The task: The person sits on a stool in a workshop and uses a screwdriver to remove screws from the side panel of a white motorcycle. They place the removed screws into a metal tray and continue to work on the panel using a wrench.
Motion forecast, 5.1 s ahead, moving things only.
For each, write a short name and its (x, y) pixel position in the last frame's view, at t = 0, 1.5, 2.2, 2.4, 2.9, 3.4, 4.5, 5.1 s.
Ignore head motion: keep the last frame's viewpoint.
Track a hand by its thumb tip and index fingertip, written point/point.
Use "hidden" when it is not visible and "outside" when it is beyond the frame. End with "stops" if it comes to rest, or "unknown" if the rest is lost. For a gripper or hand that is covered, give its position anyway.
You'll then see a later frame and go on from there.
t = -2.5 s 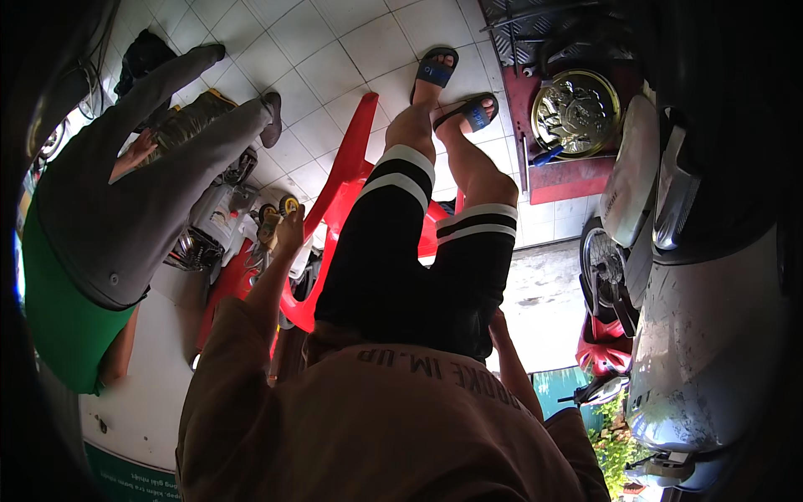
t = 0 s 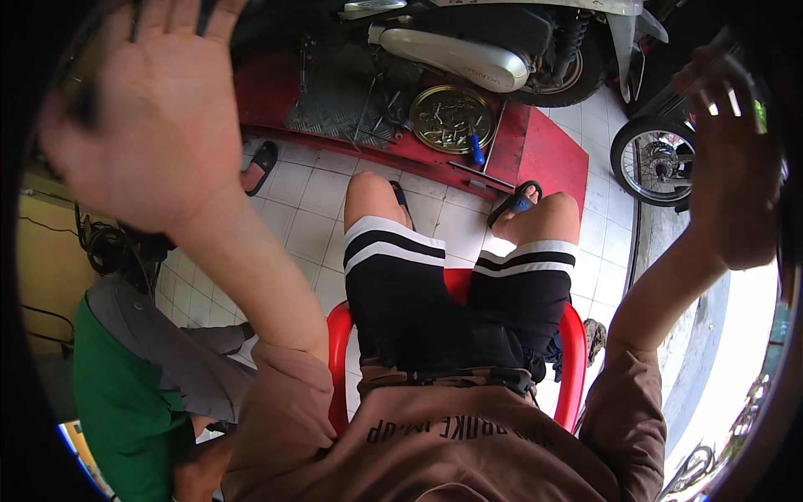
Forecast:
blue-handled screwdriver: (473, 136) (507, 144) (501, 122) (492, 123) (481, 120) (484, 122) (472, 138) (541, 182)
small metal screw: hidden hidden (434, 106) (423, 92) (412, 86) (413, 85) (411, 96) (525, 68)
left hand: (184, 27)/outside (435, 130)/(436, 127) (429, 110)/(428, 108) (412, 90)/(412, 88) (404, 83)/(409, 82) (405, 82)/(408, 82) (403, 87)/(403, 88) (520, 52)/(517, 53)
right hand: (726, 120)/(659, 61) (511, 153)/(513, 154) (510, 132)/(514, 142) (503, 131)/(507, 146) (495, 131)/(497, 142) (494, 132)/(498, 141) (489, 145)/(486, 140) (534, 208)/(539, 210)

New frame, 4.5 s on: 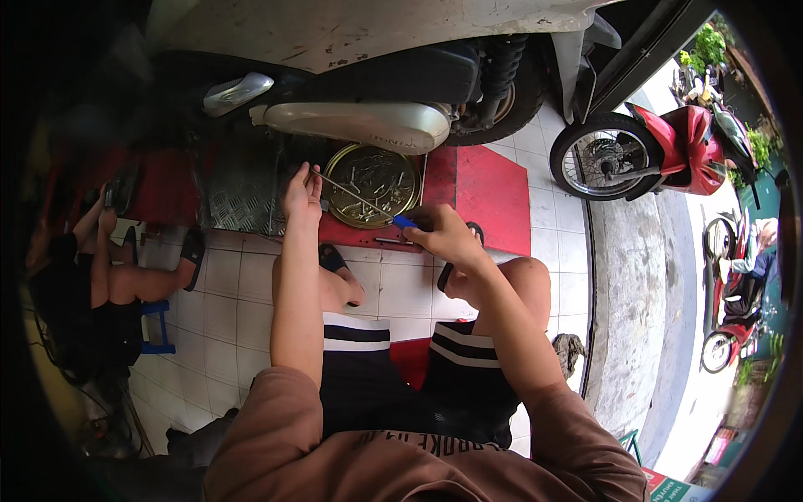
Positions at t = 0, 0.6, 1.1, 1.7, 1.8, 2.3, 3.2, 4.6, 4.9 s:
blue-handled screwdriver: (389, 217) (476, 288) (473, 217) (475, 184) (471, 182) (468, 159) stops
small metal screw: (314, 172) (438, 138) (476, 63) (470, 60) (470, 60) hidden hidden hidden hidden
left hand: (303, 165)/(303, 164) (429, 117)/(425, 118) (482, 63)/(475, 63) (480, 64)/(466, 56) (480, 64)/(466, 55) (401, 187)/(423, 235) (454, 239)/(455, 231) (464, 242)/(441, 233) (469, 237)/(435, 220)
right hand: (410, 230)/(405, 219) (474, 320)/(481, 318) (466, 241)/(475, 244) (476, 203)/(481, 212) (474, 201)/(477, 209) (482, 171)/(450, 168) (469, 177)/(438, 175) (472, 163)/(452, 167) (472, 174)/(442, 160)

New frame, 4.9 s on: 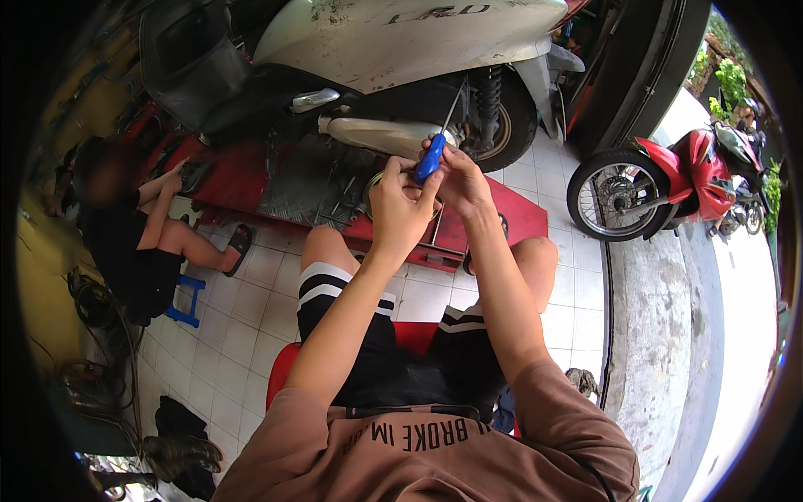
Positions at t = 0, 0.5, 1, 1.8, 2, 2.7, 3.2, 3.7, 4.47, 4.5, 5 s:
left hand: (439, 177)/(420, 170) (437, 176)/(427, 172) (430, 181)/(418, 176) (442, 173)/(434, 169) (427, 159)/(445, 174) (437, 176)/(437, 155) (408, 155)/(456, 190) (428, 163)/(431, 179) (424, 151)/(456, 176) (425, 152)/(451, 177) (413, 167)/(401, 163)

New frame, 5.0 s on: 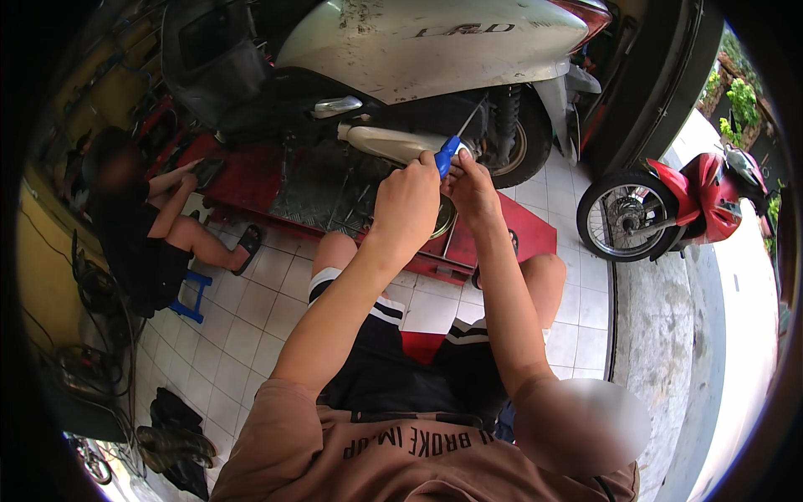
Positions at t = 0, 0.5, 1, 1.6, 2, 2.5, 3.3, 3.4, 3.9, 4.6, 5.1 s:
blue-handled screwdriver: (457, 137) (470, 138) (467, 143) (466, 144) (470, 141) (473, 141) (469, 141) (469, 141) (461, 140) (470, 144) (468, 142)
left hand: (435, 180)/(424, 175) (443, 160)/(474, 194) (464, 181)/(453, 195) (462, 199)/(447, 192) (442, 162)/(473, 180) (469, 172)/(461, 186) (471, 189)/(451, 184) (469, 178)/(466, 196) (455, 180)/(439, 185) (456, 162)/(475, 195) (460, 166)/(466, 189)
right hand: (464, 151)/(448, 159) (476, 148)/(454, 148) (473, 148)/(458, 155) (471, 146)/(457, 153) (478, 146)/(457, 149) (482, 147)/(456, 144) (474, 144)/(458, 150) (474, 146)/(456, 150) (467, 146)/(446, 145) (476, 143)/(463, 157) (473, 144)/(459, 155)

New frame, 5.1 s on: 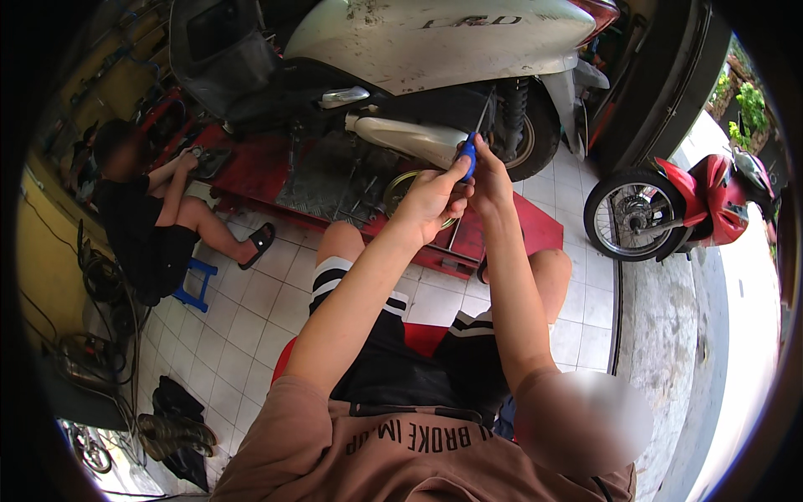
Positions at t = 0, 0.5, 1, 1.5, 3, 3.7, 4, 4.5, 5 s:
blue-handled screwdriver: (474, 133) (475, 135) (476, 148) (498, 196) (476, 208) (474, 205) (475, 206) stops
left hand: (466, 156)/(471, 180) (472, 162)/(472, 186) (476, 199)/(462, 198) (415, 229)/(411, 226) (412, 169)/(417, 167) (417, 167)/(423, 164) (416, 169)/(422, 167) (416, 173)/(423, 173) (415, 177)/(422, 179)
right hand: (479, 135)/(465, 146) (483, 137)/(464, 149) (481, 142)/(467, 149) (494, 201)/(500, 206) (479, 216)/(484, 225) (483, 215)/(488, 216) (482, 216)/(488, 217) (486, 218)/(490, 213) (487, 215)/(491, 210)

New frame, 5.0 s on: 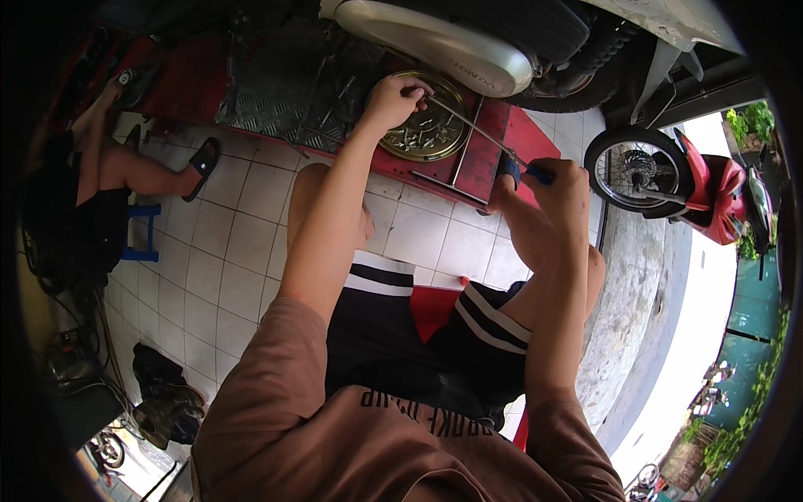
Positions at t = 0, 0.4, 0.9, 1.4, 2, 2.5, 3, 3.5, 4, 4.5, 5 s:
blue-handled screwdriver: (517, 159) (505, 165) (456, 198) (529, 185) (531, 183) (532, 158) (534, 154) (537, 159) (534, 149) (538, 151) (548, 160)
small metal screw: (425, 95) (423, 81) (505, 77) (552, 75) (555, 74) hidden hidden hidden hidden hidden hidden
left hand: (421, 90)/(430, 93) (417, 78)/(425, 74) (506, 87)/(515, 71) (553, 100)/(553, 71) (556, 99)/(554, 68) (499, 170)/(510, 191) (518, 217)/(507, 206) (522, 213)/(519, 202) (515, 212)/(506, 205) (510, 183)/(524, 208) (531, 219)/(526, 207)
right hand: (531, 177)/(535, 169) (509, 186)/(513, 180) (442, 211)/(453, 205) (517, 189)/(518, 184) (521, 185)/(522, 180) (537, 159)/(523, 153) (521, 148)/(508, 149) (522, 155)/(510, 158) (526, 151)/(508, 156) (531, 154)/(513, 154) (528, 156)/(511, 162)

